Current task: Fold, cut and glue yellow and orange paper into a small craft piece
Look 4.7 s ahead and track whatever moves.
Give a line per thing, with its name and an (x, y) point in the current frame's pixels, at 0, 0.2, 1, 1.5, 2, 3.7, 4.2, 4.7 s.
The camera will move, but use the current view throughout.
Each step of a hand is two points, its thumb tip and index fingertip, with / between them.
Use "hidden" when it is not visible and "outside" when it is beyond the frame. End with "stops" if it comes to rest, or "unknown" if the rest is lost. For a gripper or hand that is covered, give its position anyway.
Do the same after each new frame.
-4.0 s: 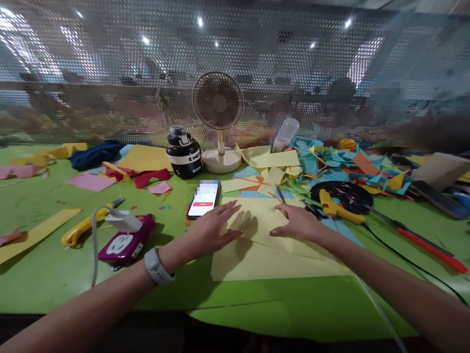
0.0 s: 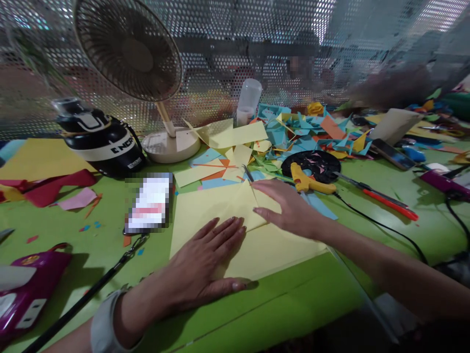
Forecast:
small pale yellow paper sheet: (239, 208) (237, 204) (231, 219) (226, 217) (234, 219) (240, 220) hidden hidden
black water jug: (101, 142) (101, 142) (101, 142) (101, 142) (101, 142) (101, 142) (107, 145) (85, 124)
left hand: (241, 289)/(248, 231) (241, 290)/(248, 231) (203, 311)/(218, 243) (202, 313)/(218, 243) (210, 289)/(222, 242) (251, 239)/(227, 259) unknown
right hand: (254, 212)/(248, 190) (251, 280)/(237, 223) (250, 249)/(252, 223) (226, 246)/(244, 243) (258, 225)/(276, 228) (168, 178)/(176, 163) (64, 138)/(70, 105) (18, 105)/(37, 66)

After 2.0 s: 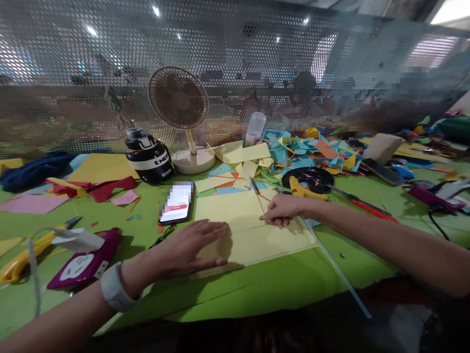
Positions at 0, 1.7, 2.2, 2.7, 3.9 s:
black water jug: (149, 158) (149, 158) (151, 158) (146, 144) (286, 243)
left hand: (223, 262)/(232, 232) (255, 230)/(236, 243) unknown
right hand: (260, 222)/(274, 224) (194, 183)/(199, 172) (129, 153)/(134, 131) (119, 133)/(130, 112) (294, 272)/(285, 185)

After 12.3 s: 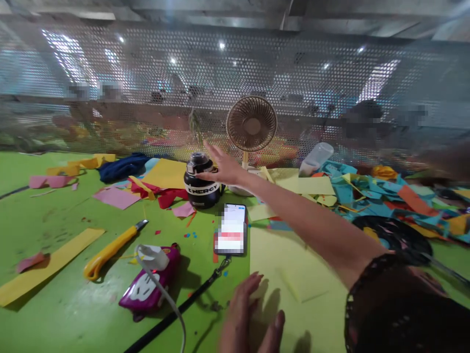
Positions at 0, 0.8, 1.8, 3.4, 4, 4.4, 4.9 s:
small pale yellow paper sheet: (305, 277) (326, 271) (306, 256) (313, 261) (315, 261) (317, 262) hidden
red utility knife: outside outside outside outside (433, 298) (418, 298) (432, 317)
yellow glue gun: (372, 236) hidden (393, 262) (438, 275) stops
left hand: (275, 315)/(264, 283) (332, 282)/(323, 257) (293, 283)/(298, 267) (320, 322)/(321, 275) (319, 335)/(320, 279) (322, 336)/(321, 281) unknown
right hand: (199, 179)/(203, 146) (351, 255)/(341, 245) (420, 275)/(412, 267) outside (365, 269)/(350, 245) (359, 265)/(346, 250) (368, 278)/(350, 262)

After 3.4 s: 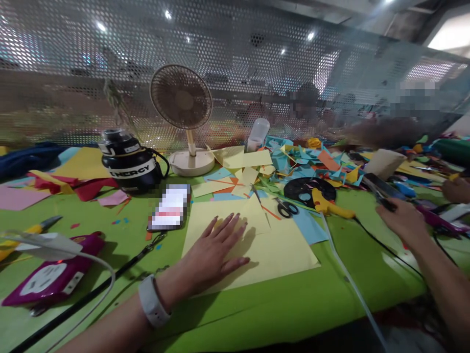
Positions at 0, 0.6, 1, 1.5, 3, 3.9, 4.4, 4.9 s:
red utility knife: (382, 195) (283, 207) (278, 210) (281, 220) (281, 232) (271, 235) (267, 238) (262, 241)
right hand: (371, 204)/(366, 204) (286, 214)/(279, 200) (283, 213)/(277, 205) (288, 221)/(278, 213) (278, 233)/(274, 229) (273, 237)/(267, 230) (267, 238)/(261, 233) (266, 241)/(260, 236)

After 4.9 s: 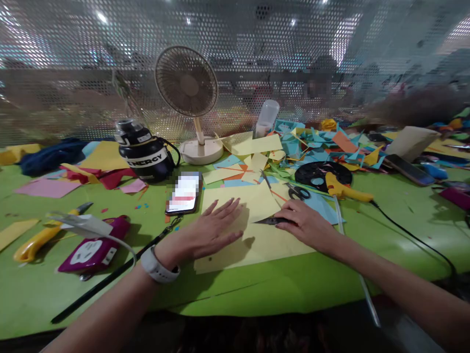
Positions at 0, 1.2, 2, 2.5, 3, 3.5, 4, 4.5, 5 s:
red utility knife: (274, 222) (261, 224) (259, 225) (257, 226) (252, 225) (257, 226) (263, 226) (265, 220) (273, 202)
left hand: (245, 240)/(250, 208) (248, 257)/(242, 210) (247, 264)/(244, 211) (247, 262)/(241, 208) (244, 249)/(240, 206) (237, 262)/(240, 211) (236, 278)/(244, 224) (240, 276)/(245, 225) (262, 293)/(270, 235)
right hand: (278, 224)/(272, 220) (263, 227)/(255, 220) (259, 227)/(252, 221) (258, 228)/(252, 224) (251, 229)/(247, 224) (257, 228)/(252, 223) (263, 229)/(257, 224) (266, 223)/(261, 219) (271, 207)/(268, 203)

